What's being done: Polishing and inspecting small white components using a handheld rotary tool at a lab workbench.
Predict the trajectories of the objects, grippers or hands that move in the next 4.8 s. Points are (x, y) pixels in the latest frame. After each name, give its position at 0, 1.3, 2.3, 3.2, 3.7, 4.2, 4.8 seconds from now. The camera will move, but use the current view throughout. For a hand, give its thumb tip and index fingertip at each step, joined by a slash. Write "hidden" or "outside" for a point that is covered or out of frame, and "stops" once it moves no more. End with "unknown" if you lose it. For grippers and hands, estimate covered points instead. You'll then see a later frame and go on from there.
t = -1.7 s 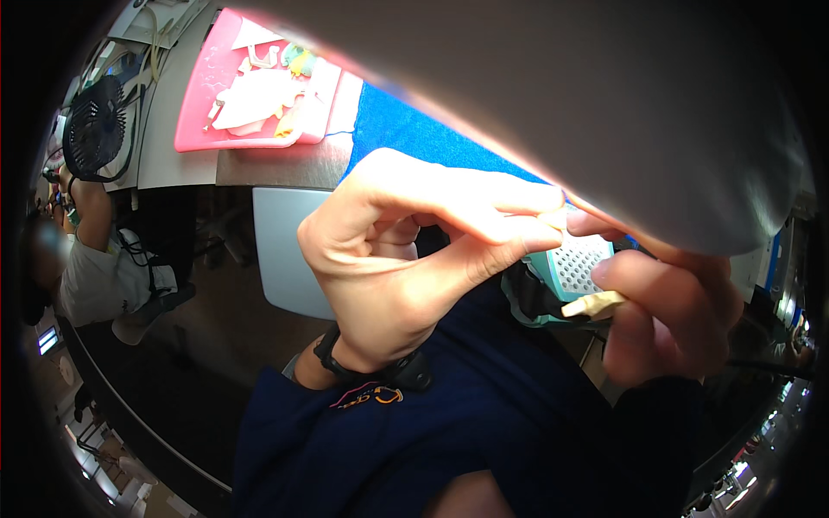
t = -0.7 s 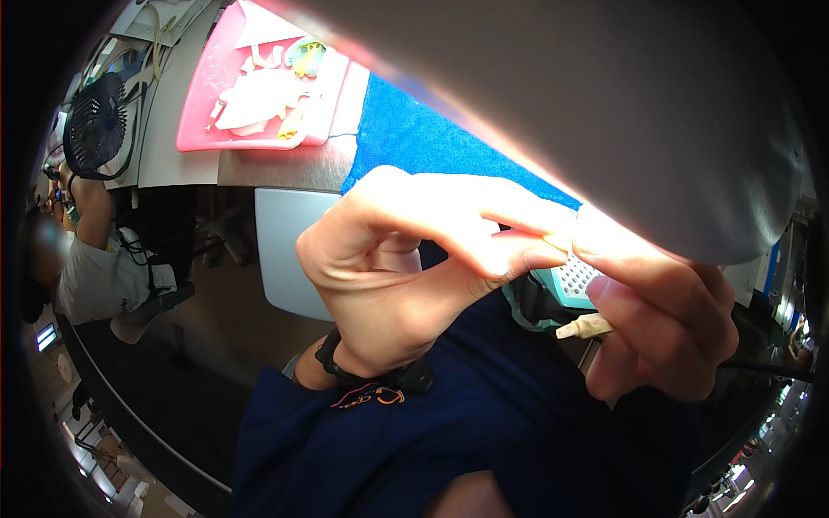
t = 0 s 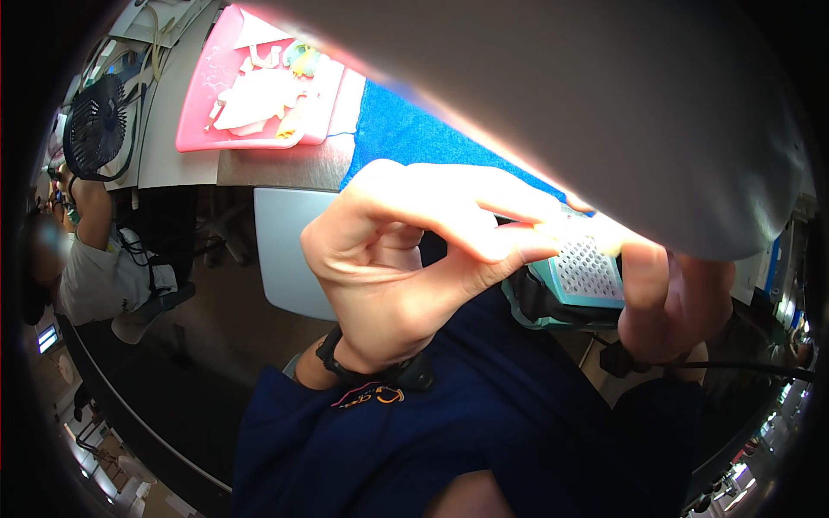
cream dental die with narrow tip: (606, 237) (611, 243) (598, 245) (585, 227) (577, 210) (583, 228) (577, 231)
small cream dental model segment: (565, 227) (585, 244) (573, 237) (564, 208) (560, 214) hidden hidden
left hand: (540, 250)/(485, 252) (559, 254)/(553, 228) (542, 248)/(538, 210) (536, 230)/(534, 204) (557, 233)/(539, 212) (573, 260)/(568, 215) (566, 263)/(563, 211)
right hand: (623, 237)/(625, 214) (626, 260)/(622, 200) (616, 251)/(574, 247) (589, 245)/(560, 218) (586, 229)/(565, 220) (612, 220)/(622, 181) (607, 227)/(618, 187)

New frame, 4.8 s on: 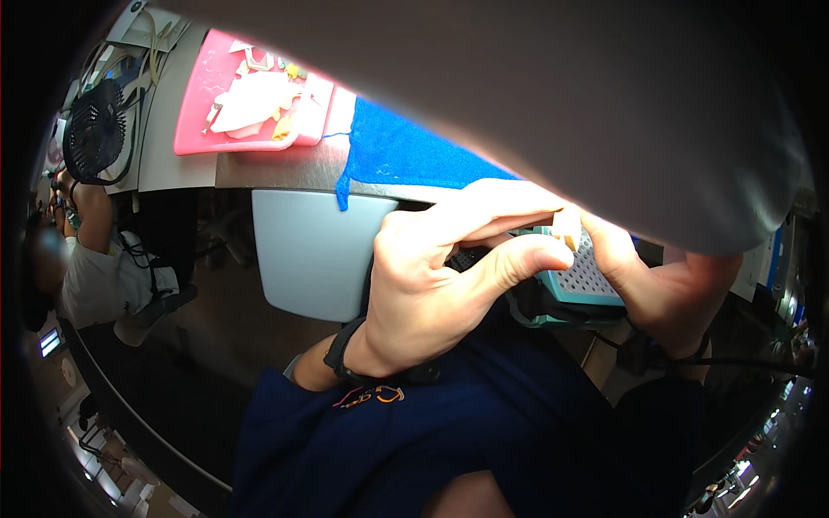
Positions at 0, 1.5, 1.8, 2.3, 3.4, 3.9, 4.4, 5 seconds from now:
cream dental die with narrow tip: (567, 227) hidden (536, 187) (545, 216) (550, 219) (554, 237) (558, 245) (561, 258)
left hand: (556, 259)/(552, 207) (528, 199)/(515, 153) (526, 207)/(521, 166) (533, 231)/(531, 188) (543, 243)/(532, 187) (547, 261)/(548, 198) (548, 267)/(550, 204) (553, 274)/(559, 220)
right hand: (600, 223)/(609, 182) (557, 202)/(563, 178) (542, 222)/(549, 182) (545, 246)/(550, 215) (572, 214)/(575, 183) (569, 216)/(572, 190) (575, 224)/(574, 203) (578, 233)/(580, 213)

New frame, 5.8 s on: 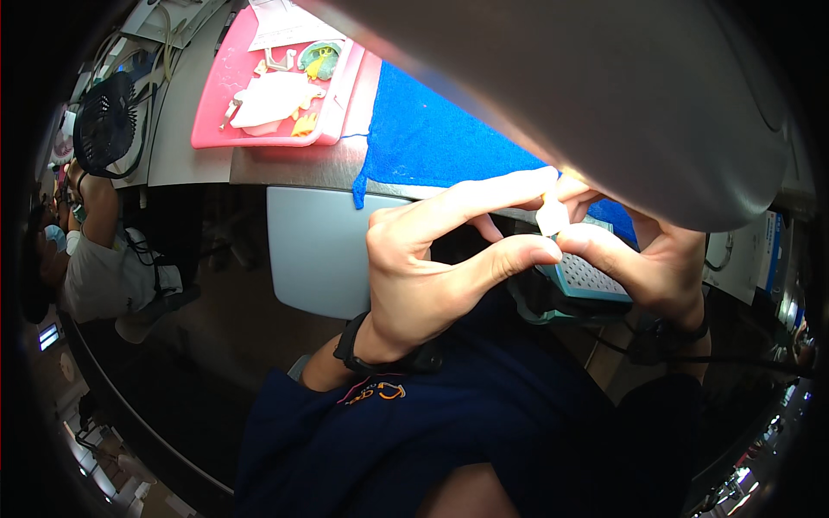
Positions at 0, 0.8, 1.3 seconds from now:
cream dental die with narrow tip: (553, 216) (594, 150) (582, 135)
left hand: (540, 241)/(536, 181) (252, 147)/(237, 116) (285, 96)/(277, 72)
right hand: (554, 233)/(563, 210) (601, 158)/(600, 145) (598, 129)/(574, 123)

